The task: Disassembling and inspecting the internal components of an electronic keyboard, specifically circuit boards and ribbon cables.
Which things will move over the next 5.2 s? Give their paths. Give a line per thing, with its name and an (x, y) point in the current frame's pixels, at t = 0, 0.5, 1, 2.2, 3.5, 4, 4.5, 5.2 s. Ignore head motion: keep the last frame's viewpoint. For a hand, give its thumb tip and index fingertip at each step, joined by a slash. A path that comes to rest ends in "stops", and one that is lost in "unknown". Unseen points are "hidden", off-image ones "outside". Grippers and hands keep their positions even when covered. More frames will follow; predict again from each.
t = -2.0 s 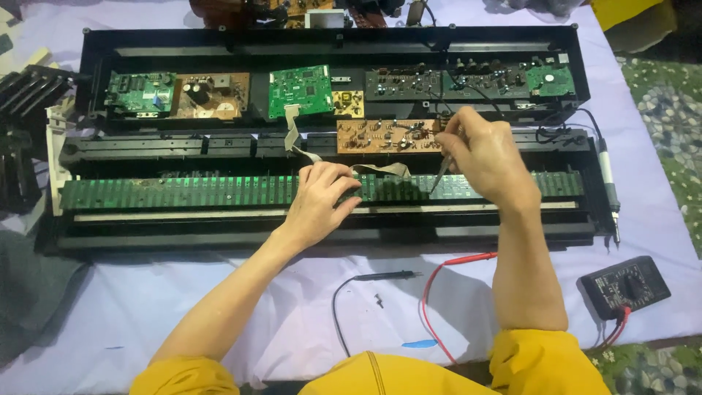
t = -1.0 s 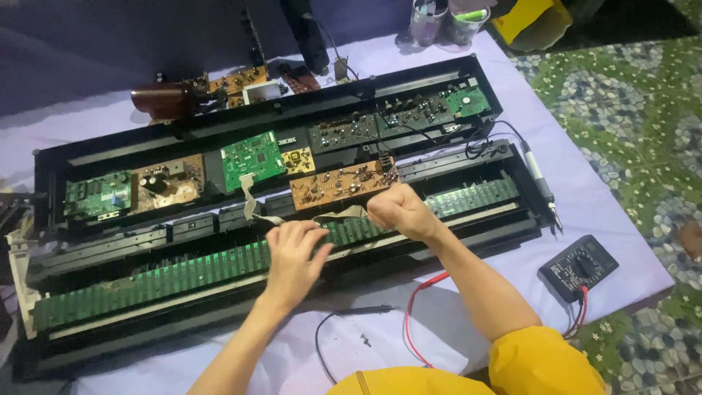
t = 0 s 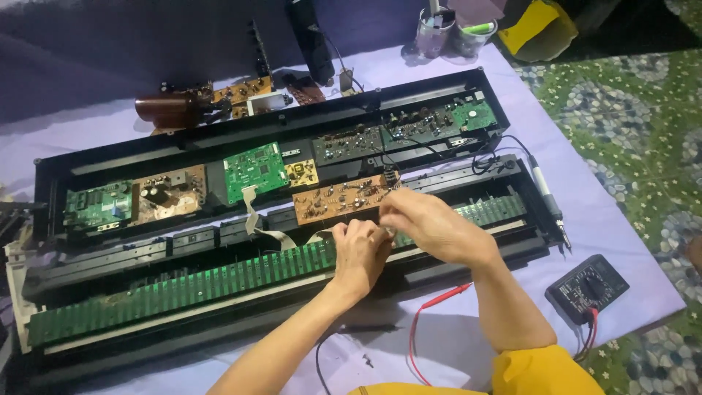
thin bent metal tool: hidden hidden hidden hidden (393, 216) (398, 230) (392, 233) (392, 235)
right hand: (386, 217)/(380, 218) (366, 203)/(364, 225) (378, 213)/(385, 211) (386, 218)/(375, 213) (390, 214)/(395, 211) (394, 206)/(395, 204) (388, 209)/(385, 210) (390, 216)/(388, 217)

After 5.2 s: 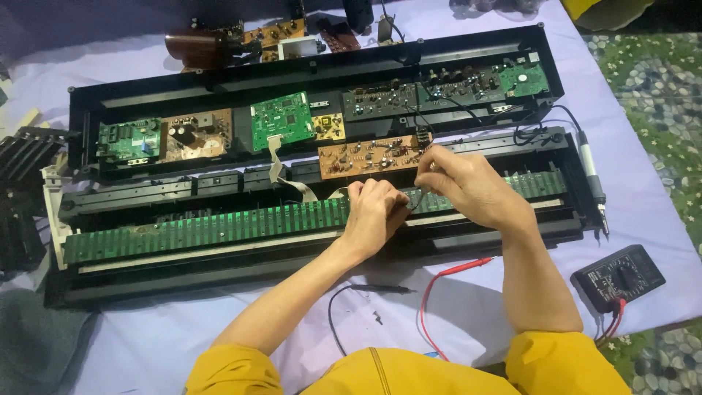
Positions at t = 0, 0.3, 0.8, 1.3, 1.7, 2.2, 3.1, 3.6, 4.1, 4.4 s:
thin bent metal tool: (421, 195) (420, 201) (379, 188) (347, 190) (348, 189) (341, 193) (346, 185) (343, 194) hidden hidden
left hand: (407, 211)/(403, 202) (401, 203)/(400, 190) (346, 211)/(342, 196) stops
right hand: (422, 176)/(419, 176) (426, 186)/(424, 187) (381, 172)/(379, 164) (345, 167)/(345, 168) (346, 166)/(345, 168) (336, 180)/(342, 180) (339, 147)/(341, 167) (337, 179)/(333, 175) (316, 172)/(321, 191) (326, 174)/(332, 169)

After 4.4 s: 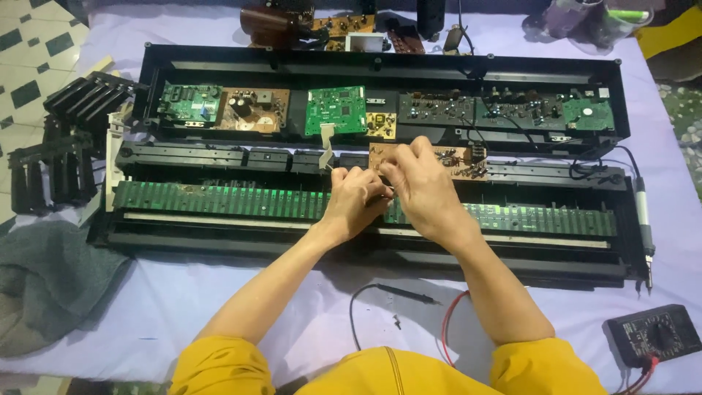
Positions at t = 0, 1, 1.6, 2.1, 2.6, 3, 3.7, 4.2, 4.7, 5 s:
thin bent metal tool: hidden (393, 183) (393, 189) (395, 186) (387, 185) (391, 188) (397, 190) (499, 180) (547, 200) (526, 200)
left hand: (387, 205)/(384, 199) (390, 203)/(389, 196) (389, 201)/(388, 196) (390, 203)/(389, 197) (388, 201)/(381, 195) (394, 212)/(385, 192) (394, 212)/(388, 196) (399, 211)/(399, 193) (424, 216)/(419, 195) (422, 216)/(418, 194)
right hand: (385, 167)/(388, 164) (400, 183)/(387, 176) (391, 179)/(381, 158) (394, 174)/(392, 161) (391, 182)/(369, 166) (383, 176)/(382, 167) (395, 166)/(399, 166) (518, 151)/(519, 146) (563, 164)/(557, 166) (538, 171)/(531, 169)

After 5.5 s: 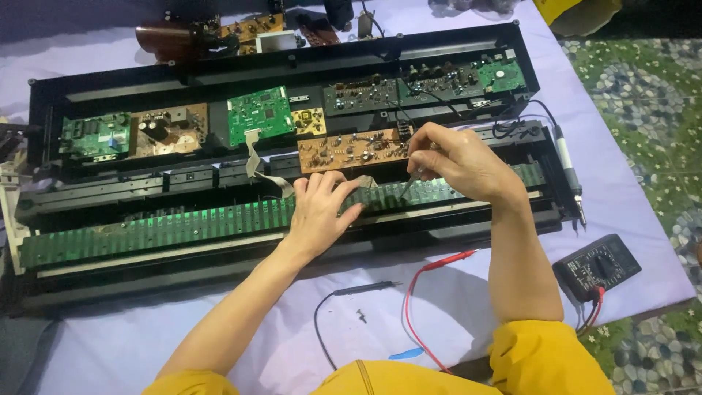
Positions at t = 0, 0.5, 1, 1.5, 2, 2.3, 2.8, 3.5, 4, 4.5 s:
thin bent metal tool: (411, 180) (410, 180) (461, 166) (466, 174) (465, 172) (464, 172) (466, 175) (474, 177) (467, 186) (455, 189)
right hand: (414, 156)/(406, 155) (412, 155)/(404, 153) (468, 139)/(461, 133) (469, 145)/(467, 137) (470, 144)/(465, 135) (469, 144)/(465, 135) (474, 145)/(472, 141) (489, 151)/(493, 152) (506, 146)/(479, 171) (471, 139)/(487, 178)

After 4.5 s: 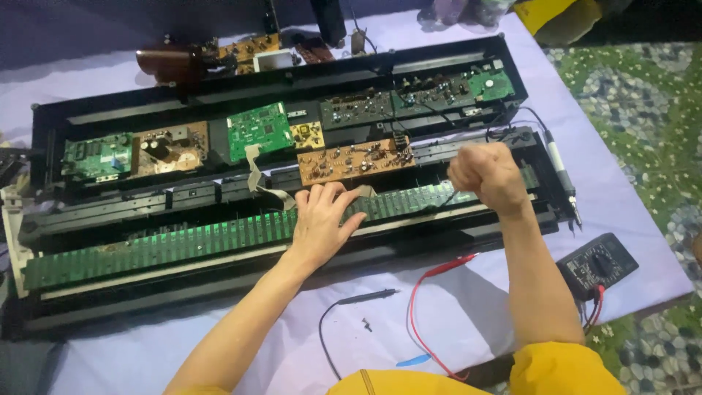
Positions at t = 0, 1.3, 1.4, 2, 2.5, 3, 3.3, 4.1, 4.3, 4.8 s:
thin bent metal tool: (452, 195) (466, 176) (469, 177) (461, 183) (466, 180) (463, 182) (465, 181) (460, 183) (460, 182) (464, 179)
left hand: (364, 215)/(355, 194) (448, 200)/(446, 196) stops
right hand: (465, 146)/(482, 183) (476, 115)/(460, 138) (495, 114)/(480, 131) (473, 120)/(462, 137) (474, 146)/(473, 142) (465, 162)/(459, 155) (473, 165)/(458, 161) (465, 168)/(453, 160) (465, 165)/(455, 158) (477, 174)/(448, 166)

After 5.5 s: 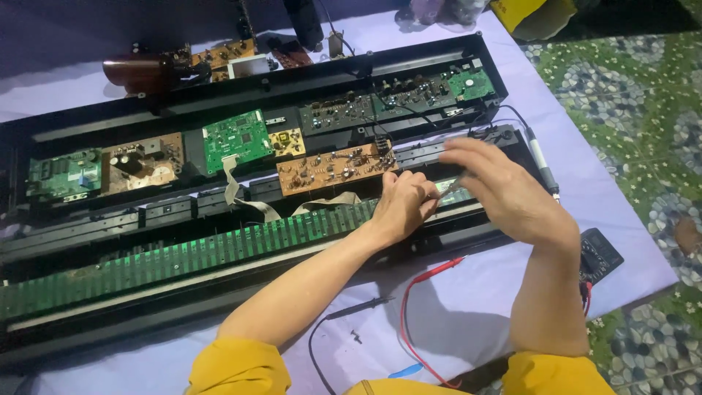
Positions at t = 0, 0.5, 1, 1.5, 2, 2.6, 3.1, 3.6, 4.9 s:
thin bent metal tool: (454, 184) (452, 181) (448, 183) (448, 180) (451, 183) (446, 191) (445, 195) (446, 192) (386, 141)
left hand: (435, 204)/(432, 202) (435, 204)/(433, 201) (436, 206)/(432, 202) (433, 206)/(432, 200) (438, 205)/(432, 199) (435, 218)/(433, 189) (435, 216)/(430, 199) (434, 206)/(431, 205) (295, 174)/(287, 150)
right hand: (463, 175)/(440, 154) (465, 171)/(445, 143) (454, 161)/(445, 144) (451, 159)/(450, 154) (460, 154)/(459, 155) (450, 177)/(438, 170) (454, 170)/(452, 175) (455, 173)/(453, 176) (400, 104)/(394, 106)

